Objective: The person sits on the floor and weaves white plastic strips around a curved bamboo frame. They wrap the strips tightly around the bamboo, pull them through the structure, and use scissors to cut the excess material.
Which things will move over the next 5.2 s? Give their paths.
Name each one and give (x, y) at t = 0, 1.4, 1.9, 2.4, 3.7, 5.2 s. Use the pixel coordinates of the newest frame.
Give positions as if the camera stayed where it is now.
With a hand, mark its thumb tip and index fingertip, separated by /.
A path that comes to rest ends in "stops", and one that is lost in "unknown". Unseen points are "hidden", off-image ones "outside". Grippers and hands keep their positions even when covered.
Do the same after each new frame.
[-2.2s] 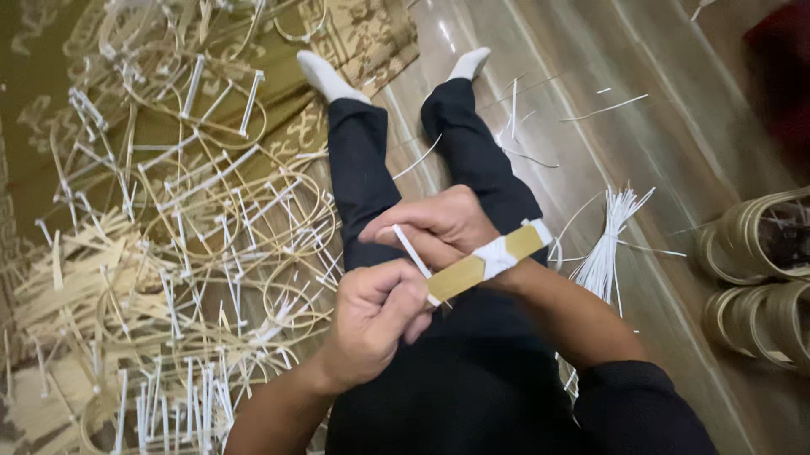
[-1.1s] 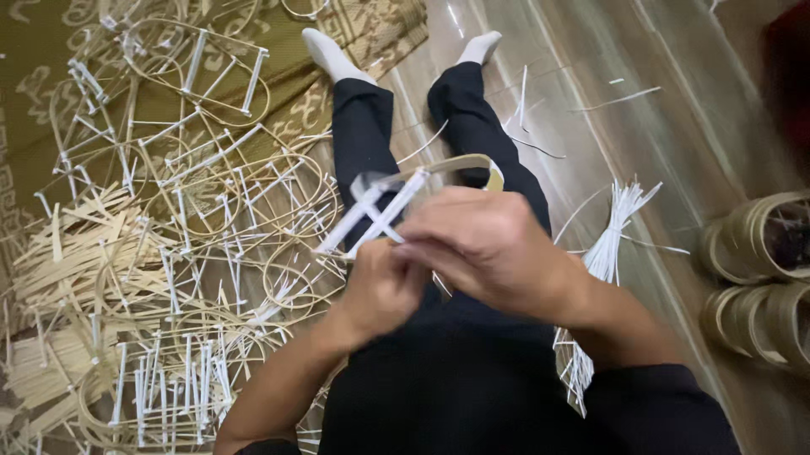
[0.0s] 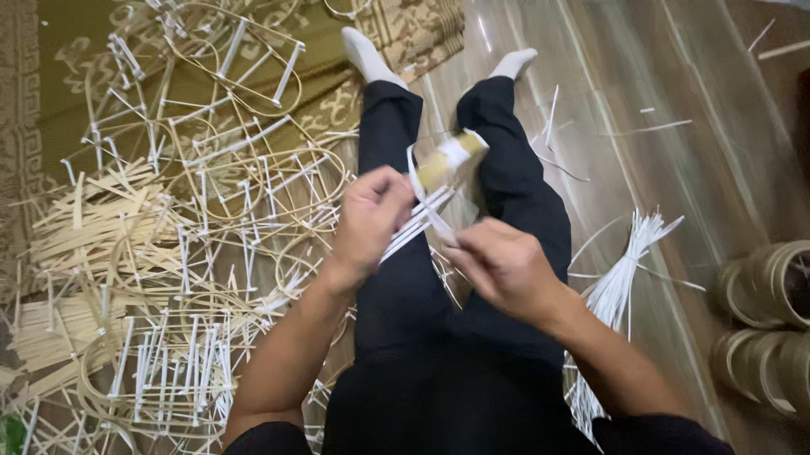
curved bamboo frame: (433, 183) (468, 207) (476, 196) (433, 213) (440, 169) (425, 172)
white plastic strip: (428, 210) (412, 199) (402, 181) (465, 158) (446, 201) (437, 204)
left hand: (410, 184)/(411, 203) (433, 230)/(445, 242) (446, 218)/(459, 230) (463, 233)/(469, 248) (420, 178)/(415, 191) (393, 192)/(405, 198)
right hand: (452, 256)/(455, 243) (409, 176)/(411, 172) (481, 238)/(474, 212) (466, 210)/(466, 173) (447, 221)/(452, 187) (455, 231)/(459, 180)

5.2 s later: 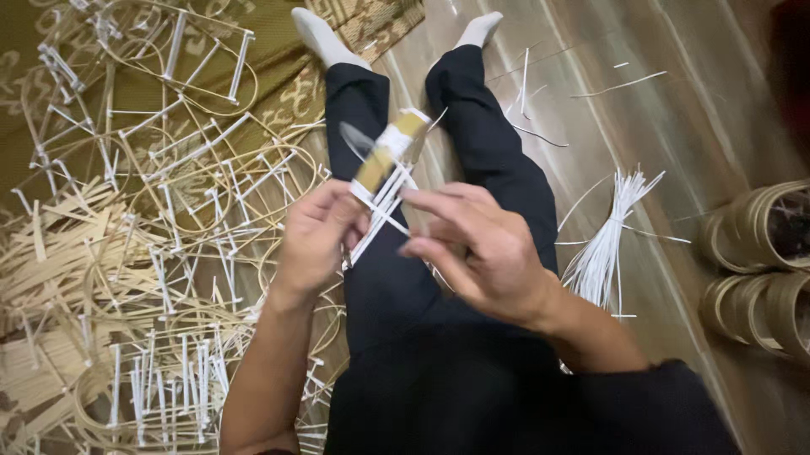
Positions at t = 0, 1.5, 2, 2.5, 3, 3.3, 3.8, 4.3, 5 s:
curved bamboo frame: (383, 174) (431, 207) (419, 196) (392, 177) (377, 165) (248, 187) (292, 356) (342, 376) (343, 370)
white plastic strip: (392, 221) (366, 211) (373, 183) (422, 231) (425, 155) (334, 154) (372, 298) (423, 314) (361, 299)
left hand: (351, 201)/(366, 205) (391, 243)/(405, 248) (410, 232)/(422, 234) (353, 201)/(366, 203) (352, 188)/(336, 176) (104, 134)/(113, 125) (348, 265)/(345, 259) (399, 258)/(410, 282) (379, 256)/(380, 246)
right hand: (418, 246)/(413, 193) (357, 196)/(357, 192) (425, 236)/(417, 192) (428, 232)/(435, 185) (407, 210)/(417, 178) (484, 255)/(496, 203) (407, 245)/(398, 226) (408, 253)/(397, 248) (409, 256)/(397, 244)

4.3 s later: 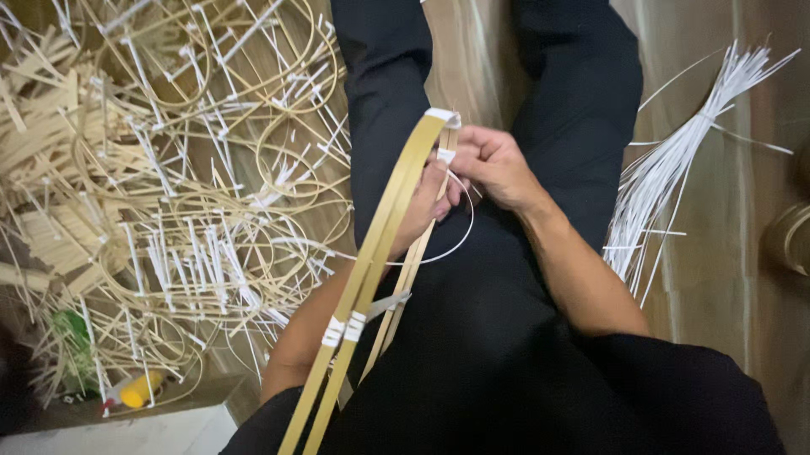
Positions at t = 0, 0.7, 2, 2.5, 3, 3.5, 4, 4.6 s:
curved bamboo frame: (364, 297) (364, 299) (354, 298) (353, 299) stops
white plastic strip: (463, 235) (386, 224) (353, 167) (355, 161) (351, 171) stops
left hand: (439, 160)/(451, 191) (412, 168)/(414, 154) (439, 180)/(439, 170) (440, 185)/(436, 176) (440, 183)/(436, 180) (431, 189)/(429, 186) (433, 198)/(439, 180) (434, 190)/(432, 189)
right hand: (453, 157)/(439, 148) (454, 160)/(439, 140) (452, 162)/(438, 137) stops

